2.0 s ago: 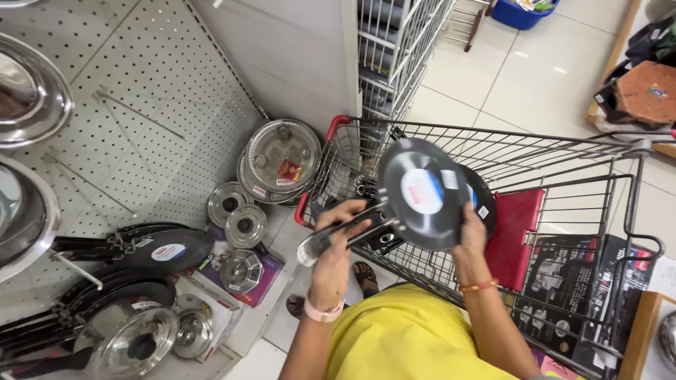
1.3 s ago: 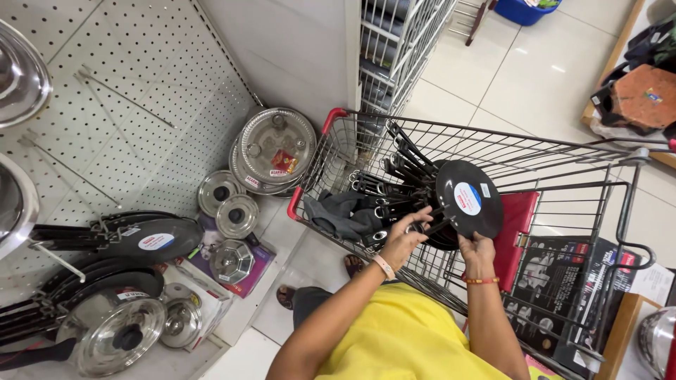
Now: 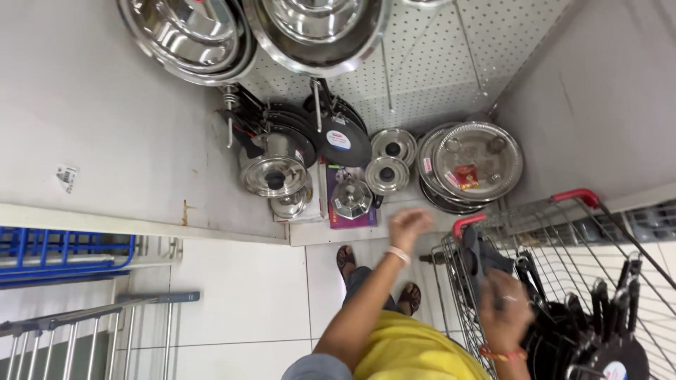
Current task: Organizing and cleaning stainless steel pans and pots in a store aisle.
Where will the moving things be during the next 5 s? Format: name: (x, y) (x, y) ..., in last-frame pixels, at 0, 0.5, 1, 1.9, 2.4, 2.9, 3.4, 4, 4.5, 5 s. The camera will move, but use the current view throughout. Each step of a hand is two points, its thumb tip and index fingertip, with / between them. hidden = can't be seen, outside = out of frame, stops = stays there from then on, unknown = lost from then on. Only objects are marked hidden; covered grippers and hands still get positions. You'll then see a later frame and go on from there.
black flat pan with sticker: (341, 140) (348, 131) (354, 130) (367, 213) (372, 237) (362, 259) (368, 264) (371, 272) (372, 274) (379, 274)
gray cleaning cloth: (483, 256) (483, 256) (483, 256) (483, 256) (465, 242) (483, 258) (439, 242) (439, 242) (444, 245) (505, 276)
left hand: (425, 217)/(422, 211) (324, 107)/(314, 96) (337, 75)/(333, 60) (365, 162)/(369, 152) (394, 199)/(394, 201) (420, 229)/(414, 230) (426, 255)/(427, 241) (430, 265)/(424, 259) (440, 272)/(435, 263) (427, 221)/(434, 203)
right hand: (484, 279)/(491, 274) (362, 135)/(363, 120) (347, 75)/(346, 70) (367, 166)/(366, 153) (467, 220)/(478, 218) (517, 256)/(502, 263) (425, 254)/(434, 242) (426, 266)/(438, 248) (454, 250)/(460, 262) (636, 310)/(591, 277)

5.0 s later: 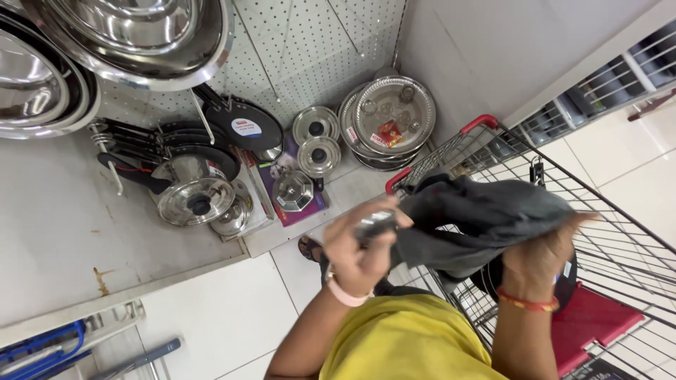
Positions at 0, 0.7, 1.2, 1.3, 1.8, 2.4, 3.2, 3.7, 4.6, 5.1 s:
black flat pan with sticker: (364, 266) (431, 238) (411, 206) (414, 205) (411, 204) (409, 205) (400, 204) (397, 209) (403, 221) (407, 224)
gray cleaning cloth: (475, 220) (452, 207) (458, 227) (455, 231) (438, 208) (440, 201) (461, 240) (447, 201) (426, 226) (432, 235)
left hand: (397, 230)/(396, 204) (357, 237)/(344, 226) (352, 234)/(336, 228) (356, 233)/(341, 226) (349, 237)/(335, 229) (338, 230)/(326, 222) (327, 238)/(314, 230) (334, 252)/(320, 243) (334, 248)/(322, 240) (337, 246)/(325, 237)
right hand: (595, 219)/(551, 203) (395, 234)/(391, 199) (425, 256)/(418, 230) (423, 266)/(405, 243) (392, 217)/(381, 195) (374, 195)/(377, 171) (476, 234)/(474, 217) (409, 204)/(410, 182) (378, 239)/(372, 213) (384, 257)/(379, 231)

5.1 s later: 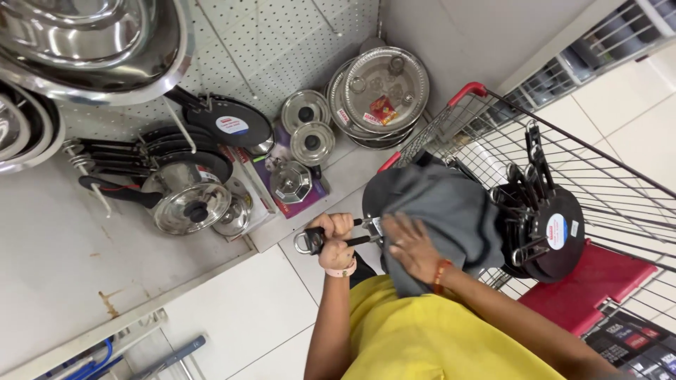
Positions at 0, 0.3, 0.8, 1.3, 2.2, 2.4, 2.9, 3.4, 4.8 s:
black flat pan with sticker: (411, 216) (417, 222) (397, 202) (416, 169) (443, 235) (448, 249) (435, 239) (501, 230) (583, 240)
gray cleaning cloth: (440, 222) (457, 193) (439, 194) (456, 227) (478, 157) (458, 181) (469, 183) hidden (411, 115)
left hand: (340, 247)/(327, 238) (342, 251)/(328, 242) (327, 267)/(305, 263) (455, 288)/(422, 290) (400, 329)/(377, 308) (416, 321)/(394, 297) outside/(372, 359) (416, 339)/(384, 317) (580, 253)/(580, 219)
right hand: (392, 249)/(386, 222) (408, 185)/(412, 166) (421, 181)/(418, 180) (428, 198)/(422, 210) (472, 157)/(476, 134) (418, 215)/(403, 177) (448, 166)/(449, 179) (538, 238)/(527, 225) (588, 266)/(579, 256)

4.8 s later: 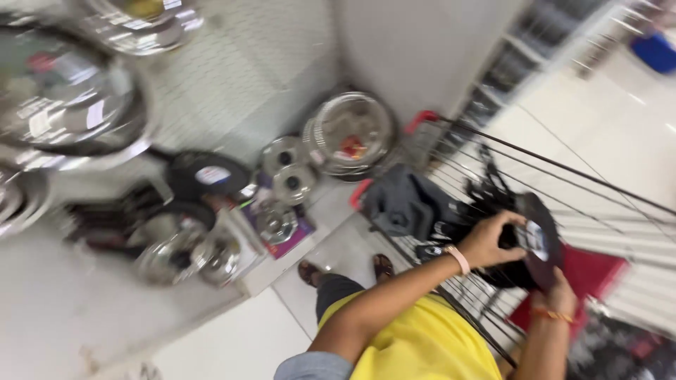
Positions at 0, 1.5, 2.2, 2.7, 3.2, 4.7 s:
black flat pan with sticker: (539, 241) hidden hidden hidden hidden (458, 311)
black flat pan with sticker: (211, 175) (166, 139) (159, 143) (186, 188) (227, 253) (265, 358)
gray cleaning cloth: (402, 203) (402, 203) (402, 203) (402, 203) (402, 203) (309, 279)
left hand: (526, 251)/(521, 219) (147, 119)/(139, 110) (151, 122)/(145, 115) (187, 172)/(179, 161) (255, 235)/(249, 225) (325, 288)/(313, 279)
right hand: (556, 266)/(547, 258) (164, 123)/(157, 108) (163, 120)/(163, 118) (194, 168)/(191, 159) (225, 238)/(226, 232) (319, 242)/(327, 259)

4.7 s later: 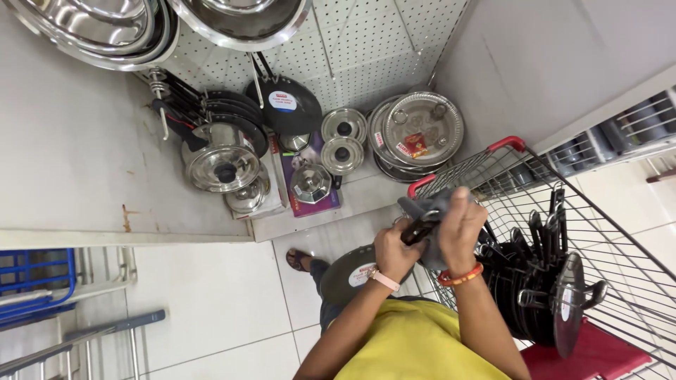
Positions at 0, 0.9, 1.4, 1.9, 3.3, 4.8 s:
black flat pan with sticker: (362, 277) (387, 264) (381, 258) (386, 262) (454, 223) (502, 201)
gray cleaning cloth: (436, 220) (443, 233) (484, 220) (443, 226) (467, 189) (452, 217)
left hand: (425, 240)/(415, 226) (434, 273)/(426, 262) (431, 227)/(412, 234) (397, 195)/(398, 206) (327, 294)/(353, 258) (495, 368)/(476, 323)
right hand: (454, 190)/(447, 212) (451, 276)/(447, 258) (495, 211)/(502, 220) (449, 229)/(455, 206) (467, 188)/(492, 159) (469, 224)/(440, 224)

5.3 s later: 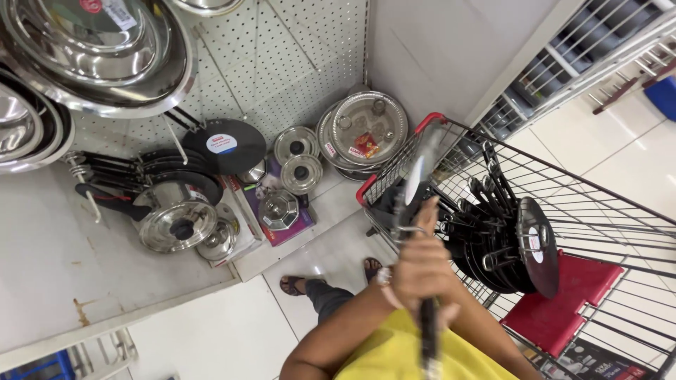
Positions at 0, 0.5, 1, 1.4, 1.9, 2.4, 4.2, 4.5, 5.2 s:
black flat pan with sticker: (416, 179) (383, 214) (401, 230) (393, 241) (433, 251) (599, 245) (497, 226) (497, 226) hidden
gray cleaning cloth: (407, 206) (409, 220) (412, 220) (429, 211) (398, 198) stops
left hand: (452, 307)/(434, 288) (368, 264)/(345, 259) (368, 273)/(354, 261) (334, 294)/(317, 278) (386, 139)/(385, 152) (655, 175)/(612, 183) unknown
right hand: (447, 205)/(432, 211) (434, 201)/(426, 179) (381, 223)/(394, 187) (438, 179)/(443, 173) (446, 275)/(436, 244) (590, 265)/(591, 248) (534, 180)/(531, 171) (330, 239)/(326, 236) (265, 147)/(264, 143)

